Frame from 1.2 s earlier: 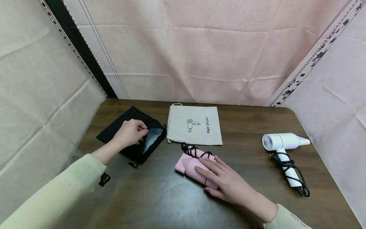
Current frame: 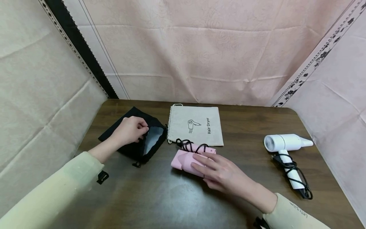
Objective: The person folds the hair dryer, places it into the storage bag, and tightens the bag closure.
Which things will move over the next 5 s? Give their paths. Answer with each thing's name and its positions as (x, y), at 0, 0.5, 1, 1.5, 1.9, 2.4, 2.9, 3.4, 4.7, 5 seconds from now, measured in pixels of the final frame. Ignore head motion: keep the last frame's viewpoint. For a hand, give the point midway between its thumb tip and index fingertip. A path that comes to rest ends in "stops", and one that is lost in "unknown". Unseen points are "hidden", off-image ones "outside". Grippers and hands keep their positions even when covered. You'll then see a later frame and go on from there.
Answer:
pink folding hair dryer: (194, 161) (175, 157) (170, 151) (164, 150) (162, 150) (163, 151) (164, 154) (161, 152) stops
black drawstring storage bag: (136, 134) (139, 136) (139, 140) (138, 144) stops
left hand: (146, 130) (146, 131) (150, 137) (153, 139) (153, 140) (153, 140) (154, 140) (155, 139) (154, 141) (154, 144)
right hand: (198, 172) (179, 169) (172, 162) (163, 163) (160, 161) (162, 164) (171, 162) (164, 160) (170, 137) (166, 134)

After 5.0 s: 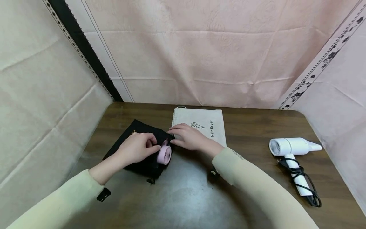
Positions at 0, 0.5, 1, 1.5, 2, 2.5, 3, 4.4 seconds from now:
pink folding hair dryer: (164, 153) (164, 153) (165, 155) (166, 157) (156, 150) (151, 134) (147, 131) (150, 139)
black drawstring storage bag: (139, 147) (139, 146) (141, 145) (142, 144) (142, 138) (145, 131) (145, 128) (146, 128)
left hand: (156, 147) (151, 168) (153, 174) (150, 176) (138, 163) (121, 141) (118, 134) (101, 138)
right hand: (169, 137) (172, 136) (176, 138) (178, 137) (174, 132) (174, 122) (174, 120) (183, 135)

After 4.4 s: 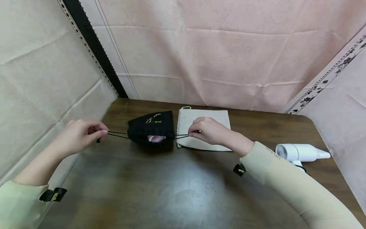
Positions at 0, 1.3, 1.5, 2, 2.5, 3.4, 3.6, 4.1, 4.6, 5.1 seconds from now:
left hand: (105, 134) (93, 111) (101, 110) (119, 122) (126, 120) (173, 121) (180, 123) (187, 130) (189, 137) (189, 141)
right hand: (188, 135) (188, 124) (179, 122) (157, 139) (181, 140) (252, 147) (265, 149) (290, 158) (294, 172) (294, 172)

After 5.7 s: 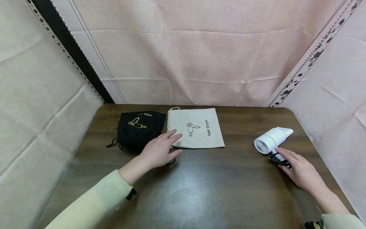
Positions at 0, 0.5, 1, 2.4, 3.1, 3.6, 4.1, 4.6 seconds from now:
white folding hair dryer: (276, 150) (275, 149) (266, 147) (200, 165) (196, 169) stops
left hand: (181, 143) (180, 144) (180, 146) (172, 159) (172, 163) (176, 165) (186, 170) (189, 174)
right hand: (274, 155) (278, 154) (270, 154) (212, 173) (210, 176) (215, 175) (230, 170) (231, 168)

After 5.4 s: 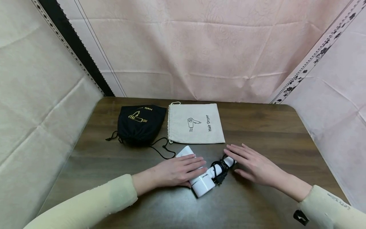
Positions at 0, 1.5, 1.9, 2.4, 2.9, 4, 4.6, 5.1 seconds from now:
white folding hair dryer: (203, 172) (208, 170) (208, 163) (208, 162) (207, 159) (207, 157) (205, 156) (204, 159)
left hand: (198, 179) (203, 172) (203, 167) (203, 166) (201, 164) (202, 162) (201, 163) (199, 166)
right hand: (228, 160) (233, 153) (233, 140) (225, 130) (221, 126) (217, 119) (214, 119) (205, 127)

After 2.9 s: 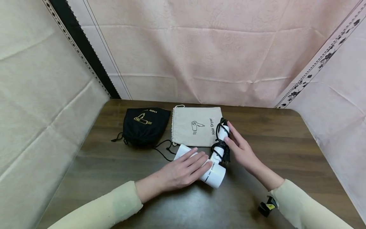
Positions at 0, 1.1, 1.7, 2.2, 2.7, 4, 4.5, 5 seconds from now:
white folding hair dryer: (210, 162) (210, 160) (209, 159) (207, 162) (207, 162) (204, 166) (204, 172) (207, 171)
left hand: (204, 166) (206, 165) (204, 165) (202, 169) (202, 169) (203, 174) (203, 179) (207, 178)
right hand: (224, 129) (220, 123) (218, 123) (208, 130) (206, 130) (196, 140) (205, 145) (217, 148)

